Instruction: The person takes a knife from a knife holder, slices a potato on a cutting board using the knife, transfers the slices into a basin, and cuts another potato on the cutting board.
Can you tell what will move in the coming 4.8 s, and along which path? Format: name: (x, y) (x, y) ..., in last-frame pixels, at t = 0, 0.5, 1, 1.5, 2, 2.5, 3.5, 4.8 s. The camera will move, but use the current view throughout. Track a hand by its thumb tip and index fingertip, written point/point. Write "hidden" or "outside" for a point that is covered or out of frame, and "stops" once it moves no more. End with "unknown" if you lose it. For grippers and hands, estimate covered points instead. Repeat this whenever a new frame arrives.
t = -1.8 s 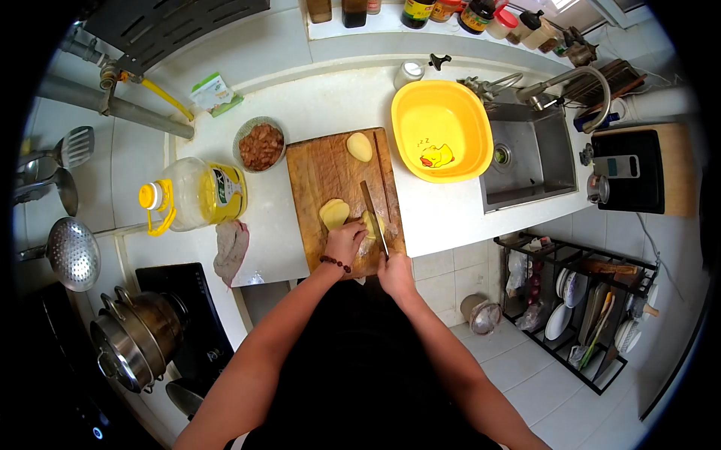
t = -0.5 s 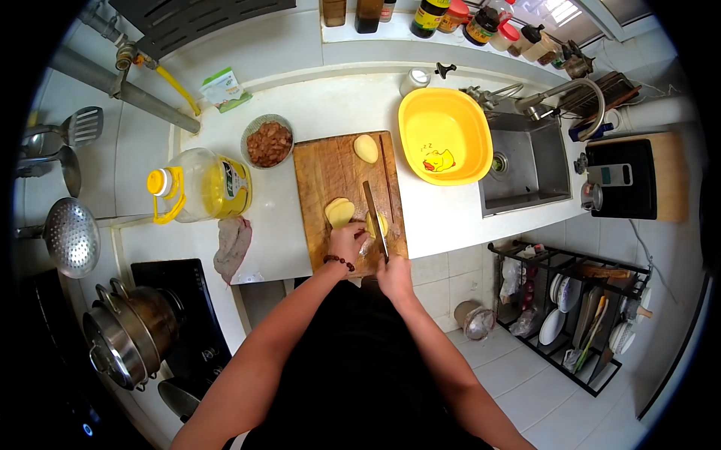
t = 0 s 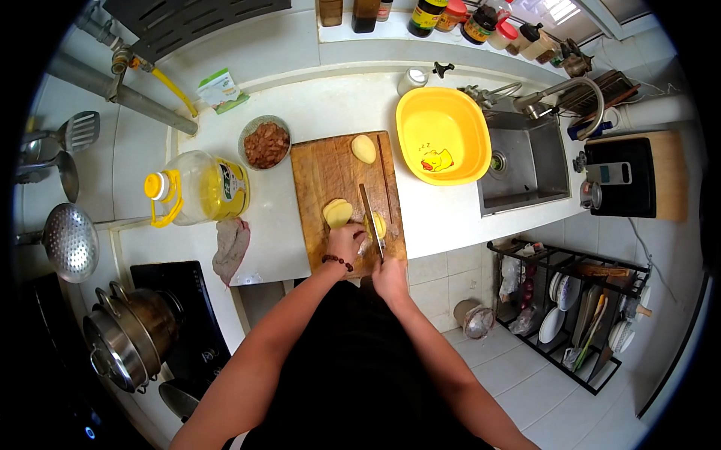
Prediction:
cleaver with black handle: (371, 220) (369, 220) (387, 220) (399, 225) (398, 228) (404, 213) (483, 133) (480, 132)
first batch of cut potato: (375, 226) (374, 224) (372, 225) (379, 226) (378, 225) (393, 205) (450, 126) (439, 142)
left hand: (365, 231)/(363, 224) (364, 231)/(363, 226) (367, 235)/(362, 222) (382, 238)/(377, 206) (380, 237)/(380, 212) (397, 216)/(389, 186) (447, 121)/(442, 122) (428, 141)/(421, 135)
right hand: (379, 256)/(379, 255) (375, 251)/(376, 254) (391, 253)/(393, 258) (405, 251)/(410, 265) (402, 254)/(409, 266) (411, 241)/(418, 252) (493, 159)/(497, 169) (492, 158)/(496, 169)

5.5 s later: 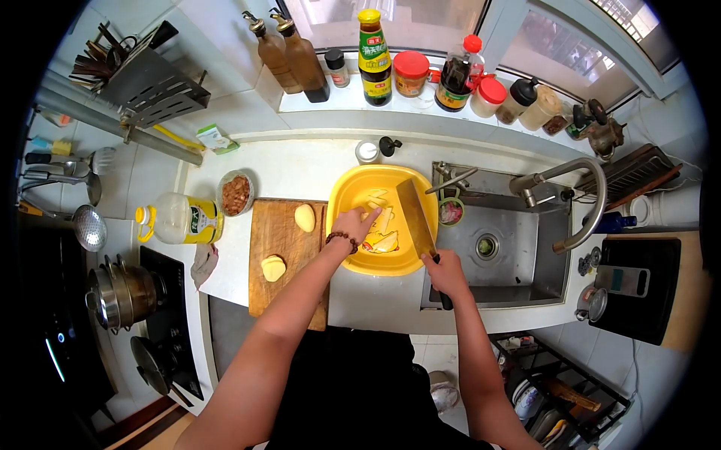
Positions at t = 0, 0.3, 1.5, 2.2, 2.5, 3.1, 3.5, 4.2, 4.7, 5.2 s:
cleaver with black handle: (417, 222) (416, 219) (414, 211) (409, 215) (396, 226) (347, 253) (289, 281) (301, 288) (301, 290) (294, 288)
second batch of cut potato: (273, 268) (273, 268) (273, 268) (273, 268) (273, 268) (273, 267) (275, 271) (285, 279) stops
left hand: (380, 214)/(365, 213) (378, 224)/(368, 213) (377, 219)/(382, 207) (366, 233)/(368, 226) (305, 234)/(306, 229) (271, 279)/(261, 257) (272, 274)/(267, 258) (279, 289)/(277, 261) (287, 287)/(286, 269) (284, 291)/(282, 268)
right hand: (424, 252)/(429, 262) (424, 252)/(429, 258) (421, 242)/(424, 246) (416, 247)/(421, 252) (404, 260)/(409, 267) (349, 290)/(354, 296) (292, 310)/(298, 322) (300, 314)/(306, 316) (298, 316)/(304, 319) (291, 311)/(297, 310)

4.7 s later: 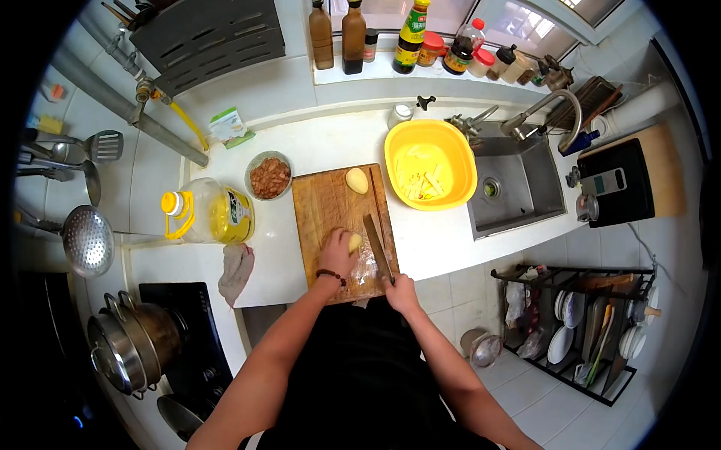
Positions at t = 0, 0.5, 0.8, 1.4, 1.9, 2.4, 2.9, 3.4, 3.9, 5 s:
cleaver with black handle: (377, 247) (370, 247) (368, 243) (369, 240) (363, 243) (362, 246) (364, 249) (366, 239) (362, 240) (359, 242)
second batch of cut potato: (354, 242) (354, 246) (357, 243) (359, 247) (358, 250) (359, 255) (358, 249) stops
right hand: (384, 274)/(387, 278) (375, 272)/(377, 271) (374, 268)/(377, 270) (375, 265)/(376, 267) (371, 274)/(373, 271) (369, 279)/(373, 275) (372, 276)/(374, 272) (373, 268)/(373, 266) (370, 270)/(372, 270) (368, 272)/(367, 267)

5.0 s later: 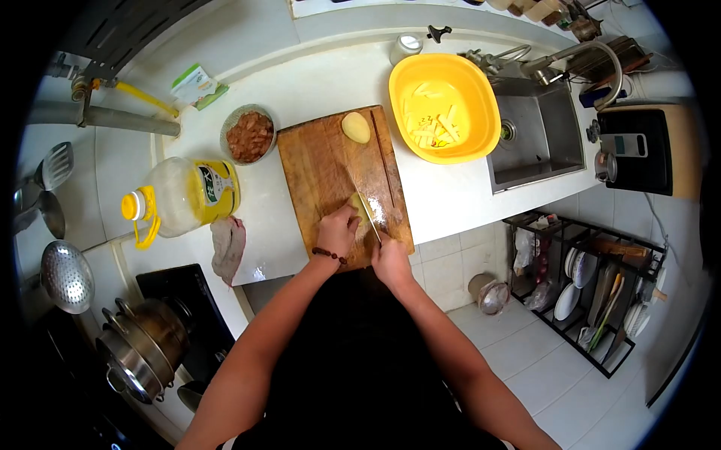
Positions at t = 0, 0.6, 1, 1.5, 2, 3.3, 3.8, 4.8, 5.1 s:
cleaver with black handle: (364, 205) (368, 199) (362, 202) (359, 200) (370, 202) (354, 204) (421, 204) (397, 206) (391, 214)
second batch of cut potato: (358, 209) (358, 207) (358, 208) (357, 210) (358, 207) (375, 205) (372, 203) (377, 195) (374, 196)
left hand: (358, 216)/(353, 209) (355, 217)/(350, 208) (354, 216)/(350, 206) (353, 216)/(350, 205) (352, 218)/(347, 208) (351, 220)/(346, 212) (369, 217)/(352, 192) (390, 202)/(373, 181) (386, 200)/(376, 181)
right hand: (376, 240)/(375, 234) (381, 235)/(379, 235) (375, 237)/(375, 239) (370, 231)/(373, 235) (380, 238)/(380, 242) (368, 235)/(372, 240) (423, 234)/(431, 247) (397, 236)/(409, 249) (391, 243)/(403, 254)

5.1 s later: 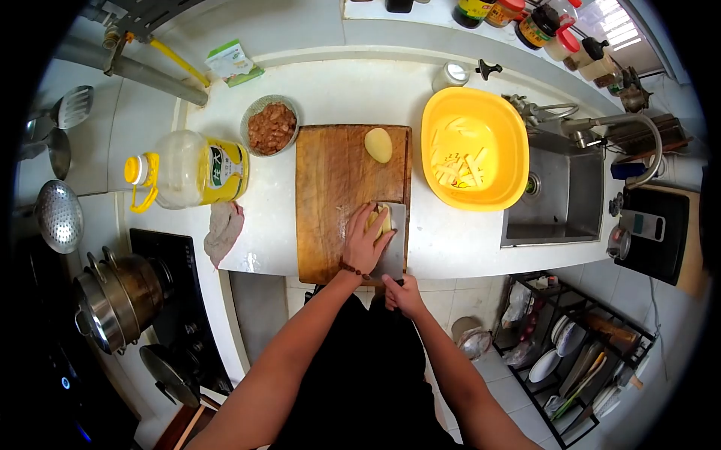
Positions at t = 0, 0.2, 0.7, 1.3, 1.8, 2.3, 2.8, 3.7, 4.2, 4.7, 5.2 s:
cleaver with black handle: (392, 244) (388, 240) (490, 190) (517, 160) (504, 173) (393, 226) (368, 232) (496, 186) (412, 207) (369, 218) (359, 230)
second batch of cut potato: (381, 220) (379, 216) (482, 152) (463, 158) stops
peeled potato half: (379, 144) (379, 144) (379, 144) (379, 144) (379, 144) (379, 144) (379, 144) (382, 146) (351, 216) (356, 220) (357, 219)
left hand: (391, 230)/(385, 208) (388, 226)/(382, 204) (494, 174)/(497, 143) (485, 139)/(489, 125) (390, 161)/(391, 130) (339, 217)/(336, 204) (356, 233)/(353, 220) (387, 161)/(384, 129) (347, 227)/(343, 201) (350, 220)/(350, 202) (351, 221)/(351, 209)
right hand: (385, 273)/(393, 288) (379, 271)/(388, 287) (469, 232)/(476, 252) (521, 195)/(521, 206) (509, 219)/(514, 232) (401, 260)/(410, 272) (367, 263)/(376, 276) (494, 229)/(497, 244) (426, 243)/(433, 257) (379, 253)/(385, 252) (369, 267)/(375, 262)

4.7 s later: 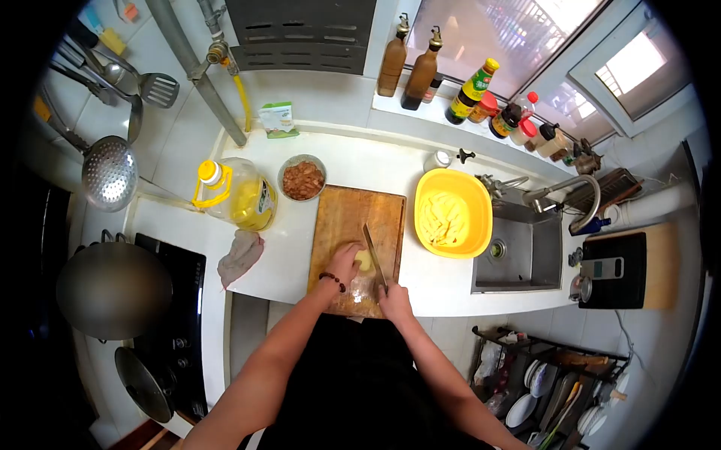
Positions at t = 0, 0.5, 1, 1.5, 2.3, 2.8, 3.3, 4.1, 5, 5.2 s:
cleaver with black handle: (374, 256) (367, 263) (365, 259) (367, 252) (372, 249) (366, 253) (363, 254) (361, 239) (361, 255) (361, 255)
right hand: (380, 283)/(383, 284) (373, 291)/(376, 289) (373, 292)/(376, 291) (373, 285)/(374, 282) (375, 281)/(377, 280) (370, 286)/(371, 285) (371, 288)/(372, 283) (368, 269)/(368, 269) (371, 289)/(371, 281) (370, 288)/(371, 282)

